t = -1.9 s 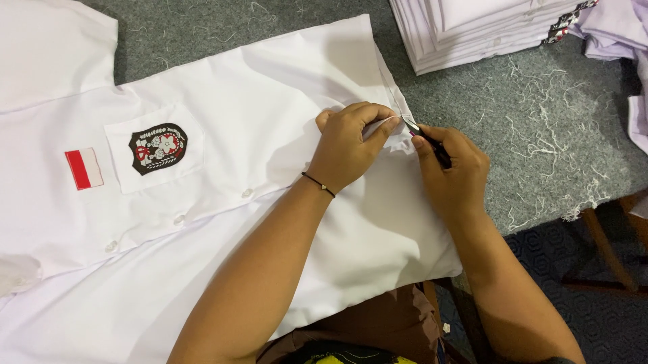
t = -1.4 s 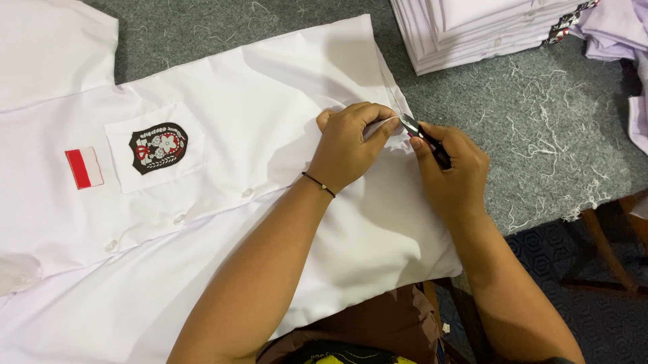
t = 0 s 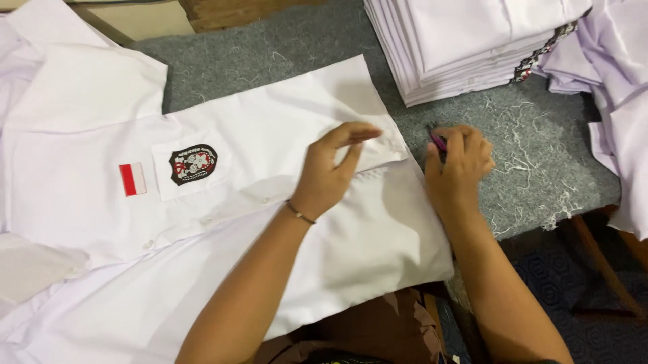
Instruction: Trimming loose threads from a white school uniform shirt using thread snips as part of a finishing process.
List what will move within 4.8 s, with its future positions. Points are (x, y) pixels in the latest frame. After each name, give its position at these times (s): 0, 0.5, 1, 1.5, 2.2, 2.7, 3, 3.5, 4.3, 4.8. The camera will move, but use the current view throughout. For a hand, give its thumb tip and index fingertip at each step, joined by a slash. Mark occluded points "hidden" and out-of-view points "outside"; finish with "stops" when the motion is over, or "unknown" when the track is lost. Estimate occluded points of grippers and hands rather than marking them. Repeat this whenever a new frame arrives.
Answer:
white uniform shirt with crest and flag patch: (253, 200) (201, 243) (186, 257) (194, 248) (197, 243) (200, 241) (199, 241) (199, 243) (194, 238) (187, 220)
black and pink thread snips: (439, 143) (452, 163) (452, 163) (452, 163) (452, 163) (452, 163) (452, 163) (452, 163) (452, 163) (445, 147)
left hand: (363, 141)/(380, 129) (302, 228)/(288, 195) (292, 226)/(282, 193) (325, 189)/(326, 181) (325, 186)/(323, 180) (323, 184)/(323, 178) (325, 187)/(326, 182) (324, 180)/(328, 177) (317, 175)/(320, 163) (313, 165)/(318, 165)
right hand: (431, 148)/(439, 135) (397, 154)/(410, 164) (398, 156)/(411, 160) (340, 194)/(335, 184) (335, 193)/(334, 186) (336, 190)/(338, 185) (336, 191)/(337, 186) (331, 193)/(338, 187) (341, 178)/(336, 172) (449, 155)/(456, 141)

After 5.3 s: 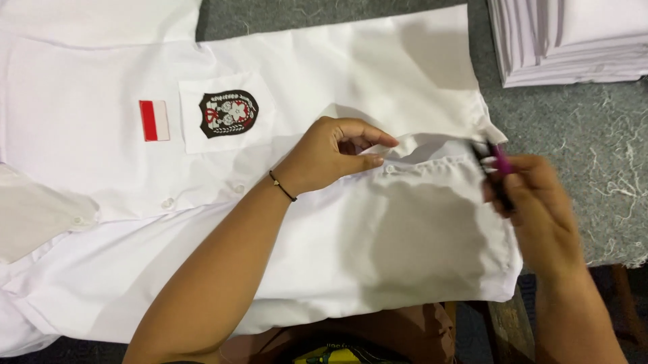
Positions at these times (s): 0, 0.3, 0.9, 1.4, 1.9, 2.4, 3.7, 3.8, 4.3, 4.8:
black and pink thread snips: (495, 174) (422, 175) (418, 173) (418, 172) (415, 170) (415, 171) (412, 185) (416, 183) (431, 173) (431, 171)
left hand: (384, 163)/(394, 147) (383, 162)/(393, 147) (382, 163)/(393, 147) (382, 155)/(393, 145) (381, 152)/(391, 144) (381, 151)/(391, 143) (380, 162)/(387, 141) (378, 164)/(384, 145) (375, 154)/(387, 150) (382, 165)/(382, 156)
right hand: (513, 183)/(498, 176) (429, 184)/(422, 180) (426, 181)/(419, 173) (425, 180)/(417, 173) (423, 177)/(416, 169) (421, 179)/(414, 175) (419, 176)/(402, 195) (424, 178)/(408, 194) (446, 170)/(412, 170) (445, 166)/(413, 171)

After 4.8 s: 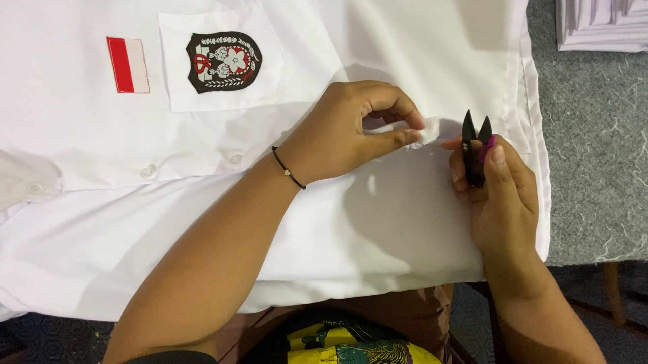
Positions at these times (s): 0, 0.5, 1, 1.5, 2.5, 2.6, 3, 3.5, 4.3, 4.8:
black and pink thread snips: (476, 150) (467, 151) (456, 158) (434, 159) (428, 157) (428, 158) (432, 159) (439, 161) (467, 151) (478, 147)
left hand: (419, 140)/(419, 128) (404, 153)/(404, 150) (390, 148)/(387, 132) (394, 131)/(393, 141) (390, 135)/(396, 141) (392, 135)/(396, 138) (391, 136)/(394, 142) (390, 135)/(394, 138) (404, 170)/(409, 172) (378, 162)/(411, 154)
right hand: (497, 146)/(450, 147) (482, 149)/(443, 151) (443, 165)/(448, 137) (428, 164)/(444, 141) (427, 159)/(435, 143) (427, 159)/(437, 142) (428, 158)/(436, 142) (427, 163)/(440, 140) (451, 155)/(466, 136) (466, 152)/(475, 130)

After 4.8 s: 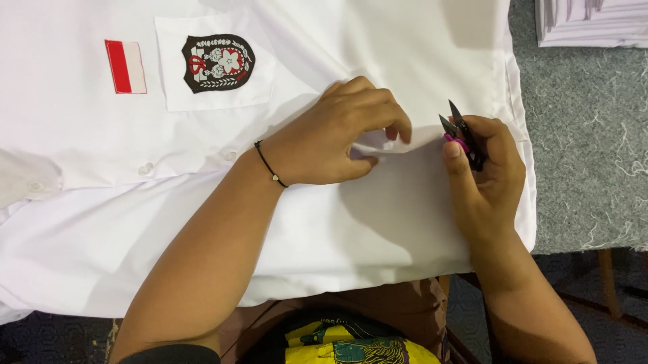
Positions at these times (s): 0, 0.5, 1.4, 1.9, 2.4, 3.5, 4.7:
white uniform shirt with crest and flag patch: (229, 156) (231, 158) (229, 158) (228, 157) (229, 157) (235, 163) (315, 150)
black and pink thread snips: (464, 139) (473, 130) (459, 134) (451, 136) (450, 137) (457, 138) (458, 142)
left hand: (369, 155)/(399, 146) (394, 125)/(393, 127) (378, 123)/(412, 124) (382, 125)/(405, 126) (385, 179)/(399, 164) (398, 200)/(394, 204) outside
right hand: (452, 143)/(461, 123) (474, 144)/(467, 123) (464, 143)/(448, 121) (456, 145)/(444, 124) (453, 145)/(447, 127) (461, 147)/(442, 130) (463, 150)/(440, 139)

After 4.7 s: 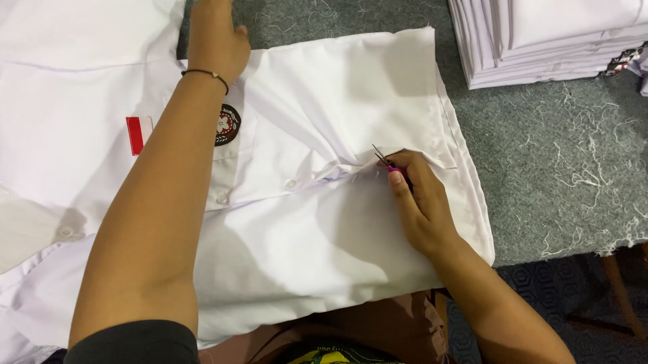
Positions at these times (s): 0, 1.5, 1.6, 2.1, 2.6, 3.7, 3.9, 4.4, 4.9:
white uniform shirt with crest and flag patch: (290, 184) (221, 198) stops
black and pink thread snips: (392, 167) (506, 155) stops
left hand: (240, 23)/(236, 14) (350, 150)/(351, 143) (348, 150)/(352, 144) (345, 149)/(349, 145) (350, 149)/(345, 153) (354, 167)/(354, 164) (355, 169)/(355, 168) (359, 168)/(352, 170) (362, 162)/(356, 157)
right hand: (397, 173)/(385, 166) (374, 201)/(376, 190) (359, 194)/(364, 183) (388, 182)/(389, 179) (506, 165)/(498, 193) (364, 182)/(369, 170) (367, 184)/(373, 172) (360, 178)/(367, 171) (366, 175)/(362, 173)

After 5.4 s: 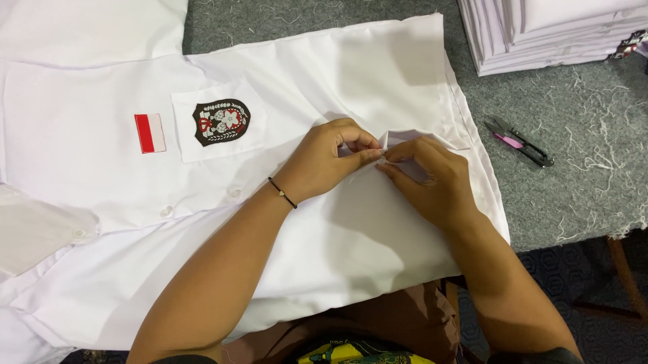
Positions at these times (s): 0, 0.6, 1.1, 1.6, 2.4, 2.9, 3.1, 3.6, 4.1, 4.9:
white uniform shirt with crest and flag patch: (235, 193) (236, 194) (235, 193) (235, 193) (235, 199) (233, 207) (232, 205) (231, 201) (239, 191) (217, 223)
left hand: (378, 154)/(377, 151) (374, 162)/(382, 156) (372, 164)/(375, 156) (367, 161)/(372, 170) (345, 201)/(351, 173) (229, 254)/(217, 212) (220, 257)/(209, 218) (215, 264)/(205, 224) (212, 266)/(202, 226) (209, 268)/(201, 224)
right hand: (385, 163)/(394, 159) (380, 158)/(380, 139) (385, 161)/(391, 164) (390, 164)/(399, 170) (420, 164)/(428, 166) (460, 164)/(481, 162) (456, 164)/(480, 159) (486, 143)/(492, 154) (484, 121)/(481, 128) (362, 192)/(367, 145)

